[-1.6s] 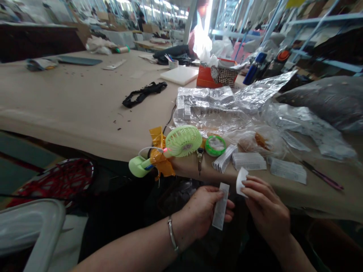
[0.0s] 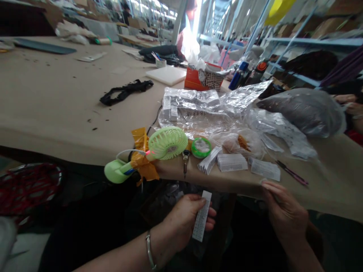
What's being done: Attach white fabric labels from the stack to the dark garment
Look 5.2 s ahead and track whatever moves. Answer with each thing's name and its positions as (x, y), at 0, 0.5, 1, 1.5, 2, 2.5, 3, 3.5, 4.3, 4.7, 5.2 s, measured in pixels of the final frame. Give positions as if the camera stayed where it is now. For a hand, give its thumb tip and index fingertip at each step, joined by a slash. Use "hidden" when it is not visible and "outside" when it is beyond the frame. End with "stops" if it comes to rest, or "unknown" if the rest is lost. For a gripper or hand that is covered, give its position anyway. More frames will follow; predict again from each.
white fabric label: (264, 182) (193, 220) (194, 218) (194, 215) (195, 229) (196, 237) (192, 228) (189, 229) (185, 191) (185, 185) (185, 182)
left hand: (206, 198)/(209, 202) (203, 200)/(200, 205) (204, 198)/(204, 201) (202, 196)/(205, 203) (208, 211)/(210, 219) (212, 225)/(211, 237) (205, 218)/(204, 225) (202, 214)/(202, 223) (185, 194)/(190, 200) (181, 185)/(186, 192) (181, 182)/(185, 191)
right hand: (264, 192)/(261, 187) (202, 222)/(192, 224) (203, 219)/(194, 220) (207, 219)/(204, 211) (204, 206)/(206, 208) (205, 228)/(200, 218) (203, 215)/(198, 200) (201, 211)/(199, 196) (187, 191)/(190, 194) (186, 185)/(187, 188) (188, 182)/(188, 186)

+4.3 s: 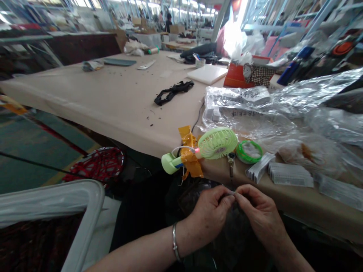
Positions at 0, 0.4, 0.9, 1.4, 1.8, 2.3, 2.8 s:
white fabric label: (231, 194) (231, 188) (231, 185) (229, 195) hidden hidden hidden
white fabric label: hidden hidden hidden hidden (259, 174) (264, 182) (254, 213)
left hand: (232, 198)/(237, 205) (228, 187)/(233, 196) (227, 184)/(231, 194) (224, 191)/(227, 203) (219, 202)/(224, 203) (251, 207)/(252, 215) (265, 200)/(266, 207)
right hand: (235, 195)/(236, 199) (233, 188)/(233, 192) (235, 185)/(233, 189) (247, 200)/(245, 195) (258, 187)/(258, 175) (270, 191)/(266, 189) (281, 212)/(281, 195)

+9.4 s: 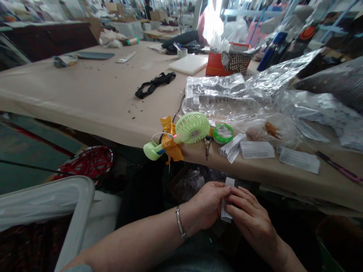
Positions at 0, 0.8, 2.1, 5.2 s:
white fabric label: hidden hidden (285, 165) (222, 185)
left hand: (240, 188)/(239, 192) (226, 187)/(230, 194) unknown
right hand: (235, 210)/(227, 209) (284, 176)/(289, 166) (289, 172)/(286, 166) (217, 210)/(220, 211)

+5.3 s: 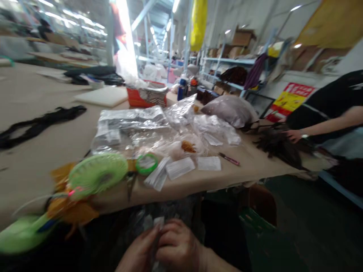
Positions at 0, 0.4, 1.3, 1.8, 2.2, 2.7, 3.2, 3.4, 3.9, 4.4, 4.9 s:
white fabric label: (158, 225) (156, 250) (155, 263) (152, 262) (151, 260) (147, 264) (144, 262) (140, 258) (133, 224) (132, 214) (133, 208)
left hand: (169, 231)/(167, 233) (162, 238)/(168, 233) (162, 241)/(169, 250) (161, 239)/(163, 251) (160, 236)/(164, 246) (158, 240)/(160, 247) (150, 236)/(155, 243) (147, 234)/(151, 245) (139, 225)/(141, 236) (126, 212)/(134, 218) (126, 208)/(134, 214)
right hand: (159, 256)/(162, 259) (166, 258)/(155, 267) (165, 255)/(156, 234) (162, 240)/(157, 223) (162, 239)/(154, 227) (157, 241)/(150, 227) (154, 233)/(154, 222) (148, 230)/(152, 229) (134, 222)/(140, 225) (132, 211)/(139, 214) (135, 207)/(138, 208)

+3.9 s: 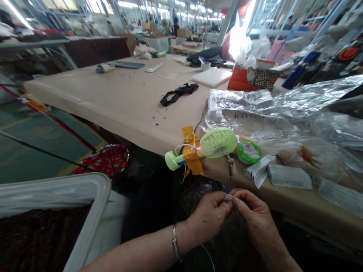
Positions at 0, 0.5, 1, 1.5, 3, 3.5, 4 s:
white fabric label: (229, 198) (229, 189) (230, 184) (230, 181) hidden hidden hidden
white fabric label: hidden hidden hidden hidden (264, 185) (252, 215) (252, 219)
left hand: (233, 203)/(234, 214) (226, 184)/(230, 193) (227, 181)/(231, 190) (226, 179)/(230, 190) (241, 210)/(244, 217) (260, 201)/(263, 207) (258, 204)/(264, 211)
right hand: (233, 199)/(234, 203) (232, 187)/(233, 192) (233, 185)/(232, 187) (233, 183)/(232, 185) (271, 196)/(264, 193) (277, 205)/(279, 188) (291, 204)/(284, 198)

